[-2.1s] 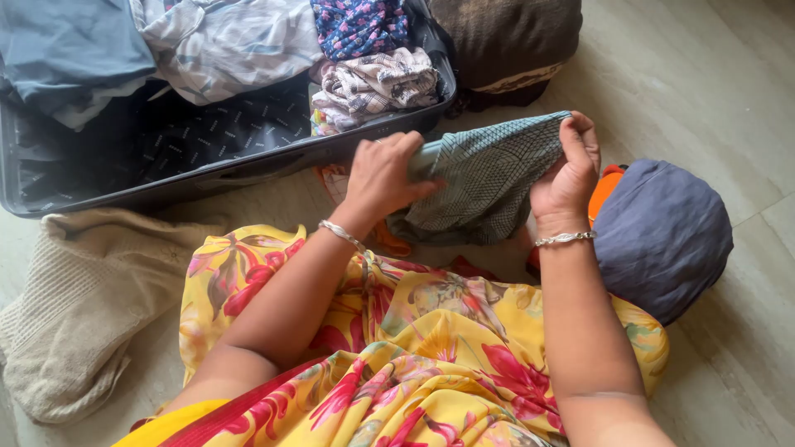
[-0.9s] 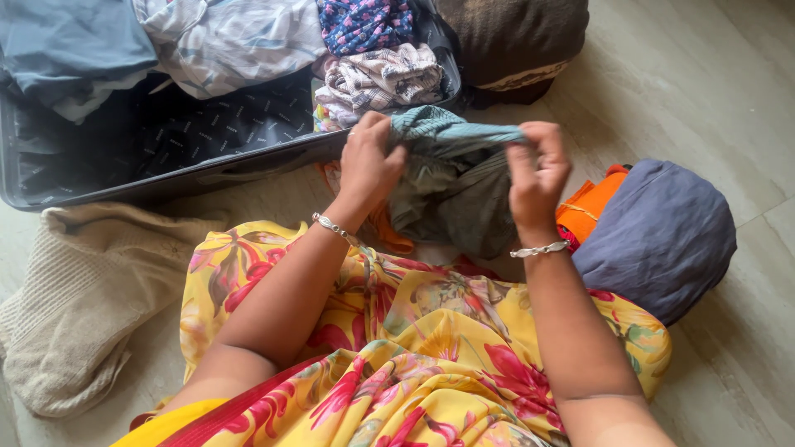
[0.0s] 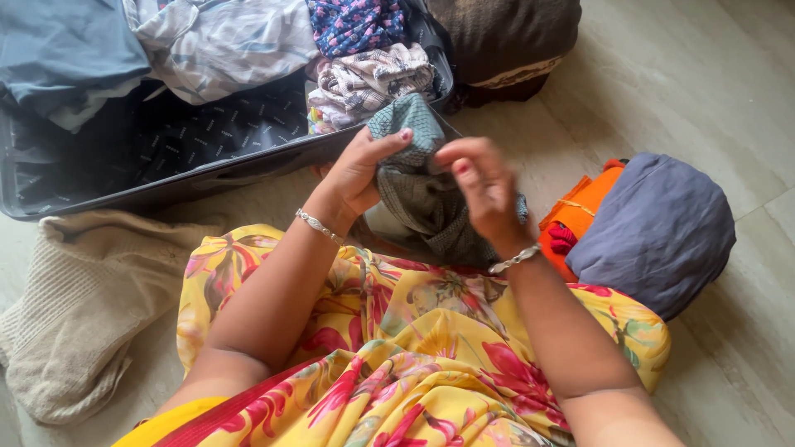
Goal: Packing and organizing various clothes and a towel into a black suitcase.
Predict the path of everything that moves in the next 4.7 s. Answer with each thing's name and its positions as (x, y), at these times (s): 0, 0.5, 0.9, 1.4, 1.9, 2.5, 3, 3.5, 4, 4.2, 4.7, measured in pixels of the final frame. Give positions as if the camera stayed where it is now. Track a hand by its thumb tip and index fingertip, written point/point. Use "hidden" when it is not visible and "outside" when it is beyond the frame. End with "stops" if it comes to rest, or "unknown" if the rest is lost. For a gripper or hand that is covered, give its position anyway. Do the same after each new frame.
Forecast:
teal geometric-patterned garment: (420, 184) (462, 190) (483, 178) (472, 174) (455, 179) (440, 169) (443, 175) (470, 169) (462, 187) (468, 183) (473, 190)
left hand: (408, 137)/(417, 125) (453, 248)/(485, 205) (469, 219)/(469, 158) (464, 218)/(471, 160) (471, 239)/(483, 172) (427, 146)/(373, 84) (418, 183)/(413, 118) (463, 212)/(481, 165) (450, 203)/(469, 187) (459, 205)/(483, 186) (478, 245)/(516, 220)
right hand: (462, 159)/(450, 154) (436, 200)/(436, 185) (447, 194)/(447, 175) (463, 212)/(461, 191) (461, 199)/(456, 181) (463, 170)/(439, 164) (447, 173)/(430, 157) (459, 178)/(450, 146) (467, 167)/(463, 146) (479, 164)/(468, 149) (500, 146)/(469, 144)

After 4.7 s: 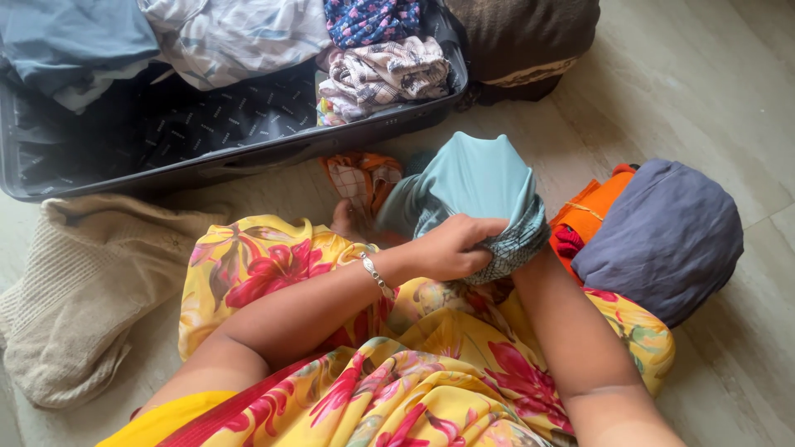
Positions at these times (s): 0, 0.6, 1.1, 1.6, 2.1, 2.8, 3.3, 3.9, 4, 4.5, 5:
teal geometric-patterned garment: (478, 196) (481, 179) (472, 201) (433, 178) (435, 157) (479, 163) (490, 162) (476, 148) (491, 147) (448, 152) (430, 157)
left hand: (482, 252)/(520, 229) (432, 200)/(444, 156) (427, 205)/(441, 180) (383, 135)/(405, 130) (324, 107)/(342, 95) (446, 216)/(453, 182) (403, 128)/(412, 126) (383, 114)/(374, 53) (409, 148)/(408, 80) (370, 99)/(373, 91) (339, 76)/(343, 72)
right hand: (507, 153)/(476, 150) (482, 167)/(467, 166) (430, 203)/(427, 192) (471, 157)/(440, 149) (591, 134)/(638, 117) (549, 145)/(548, 109) (569, 139)/(592, 112) (553, 124)/(572, 113) (538, 121)/(565, 115) (535, 128)/(565, 127) (512, 166)/(528, 131)

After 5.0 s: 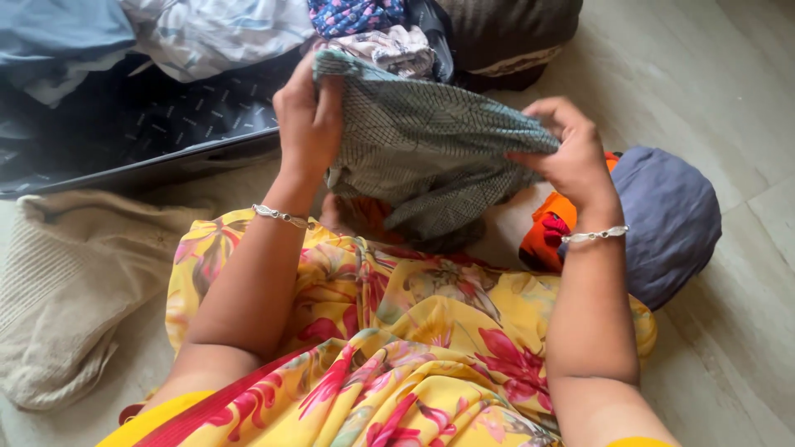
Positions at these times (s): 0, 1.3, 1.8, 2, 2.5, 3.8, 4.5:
teal geometric-patterned garment: (422, 147) (429, 162) (435, 175) (437, 167) (436, 190) (476, 162) (451, 135)
left hand: (326, 64)/(331, 60) (338, 83)/(346, 90) (364, 110)/(363, 106) (363, 126)/(373, 124) (432, 180)/(448, 157) (426, 176)/(420, 134) (364, 70)/(390, 85)
right hand: (505, 154)/(521, 118) (555, 126)/(554, 113) (538, 140)/(539, 128) (581, 101)/(586, 97) (467, 137)/(445, 109) (596, 103)/(579, 96) (537, 115)/(502, 94)

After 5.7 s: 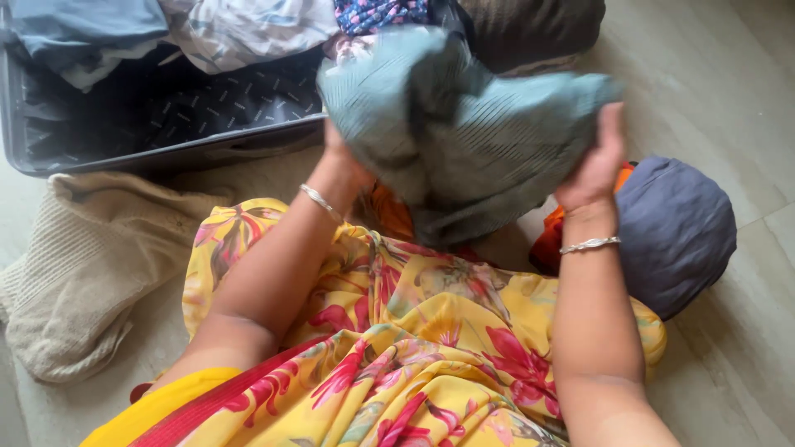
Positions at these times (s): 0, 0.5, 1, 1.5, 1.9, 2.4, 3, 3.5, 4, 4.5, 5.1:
teal geometric-patterned garment: (460, 130) (445, 148) (435, 144) (443, 117) (450, 124) (468, 139) (472, 139) (466, 128) (448, 154) (493, 143) (454, 136)
left hand: (318, 67)/(381, 54) (422, 130)/(441, 116) (352, 64)/(410, 74) (323, 45)/(350, 35) (371, 74)/(397, 78) (312, 53)/(362, 42) (323, 60)/(349, 53) (349, 67)/(376, 72) (391, 94)/(363, 114) (360, 68)/(323, 95) (470, 173)/(462, 78)
right hand: (616, 105)/(574, 91) (522, 140)/(502, 140) (548, 123)/(505, 109) (623, 104)/(577, 80) (573, 108)/(532, 102) (652, 100)/(602, 101) (647, 110)/(614, 106) (680, 106)/(606, 88) (567, 152)/(582, 142) (747, 147)/(725, 131) (480, 178)/(473, 126)

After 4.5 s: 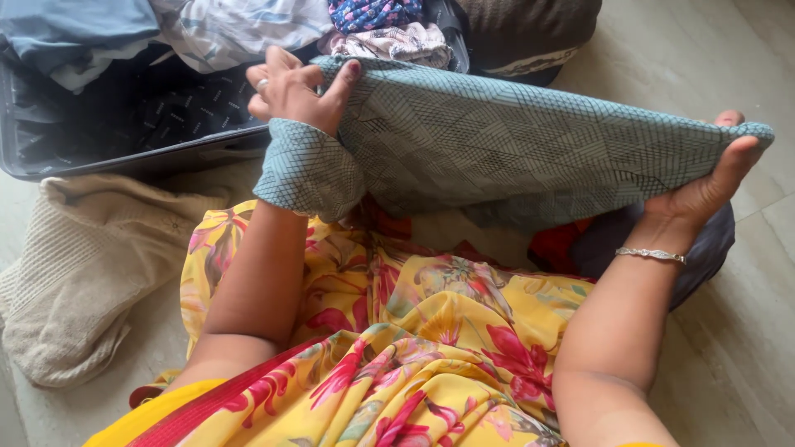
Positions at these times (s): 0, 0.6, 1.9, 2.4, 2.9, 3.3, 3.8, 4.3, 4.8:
teal geometric-patterned garment: (491, 143) (452, 136) (535, 151) (523, 165) (510, 183) (509, 180) (450, 163) (432, 136) (459, 132)
left hand: (357, 70)/(321, 97) (468, 173)/(459, 78) (436, 138)/(440, 124) (450, 136)/(446, 124) (445, 195)/(450, 146) (473, 219)/(487, 122) (424, 106)/(453, 119) (364, 78)/(434, 82) (363, 69)/(432, 82)
right hand: (744, 144)/(722, 129) (478, 178)/(471, 126) (605, 109)/(644, 91) (584, 130)/(623, 110) (565, 132)/(594, 120) (531, 149)/(564, 133) (524, 135)/(507, 92) (456, 169)/(491, 107) (574, 116)/(571, 101)

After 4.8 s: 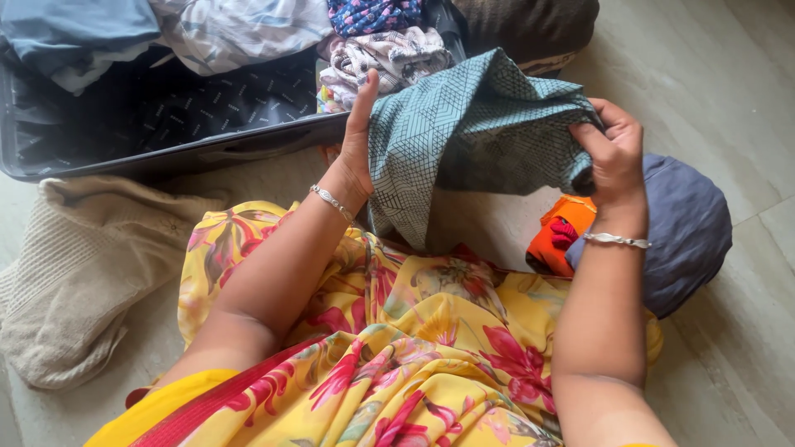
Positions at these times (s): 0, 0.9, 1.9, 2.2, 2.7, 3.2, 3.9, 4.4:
teal geometric-patterned garment: (460, 134) (459, 144) (500, 141) (554, 126) (547, 140) (555, 135) (451, 155) (442, 175)
left hand: (364, 72)/(433, 85) (438, 120)/(463, 123) (409, 78)/(417, 73) (451, 182)/(460, 148) (424, 168)/(441, 156) (425, 195)/(434, 185) (417, 149)/(445, 140) (450, 155)/(451, 149)
right hand: (573, 120)/(570, 105) (501, 134)/(503, 114) (584, 130)/(547, 114) (639, 118)/(594, 89) (653, 124)/(609, 91) (659, 123)/(610, 91) (408, 229)/(385, 174) (462, 212)/(461, 135)

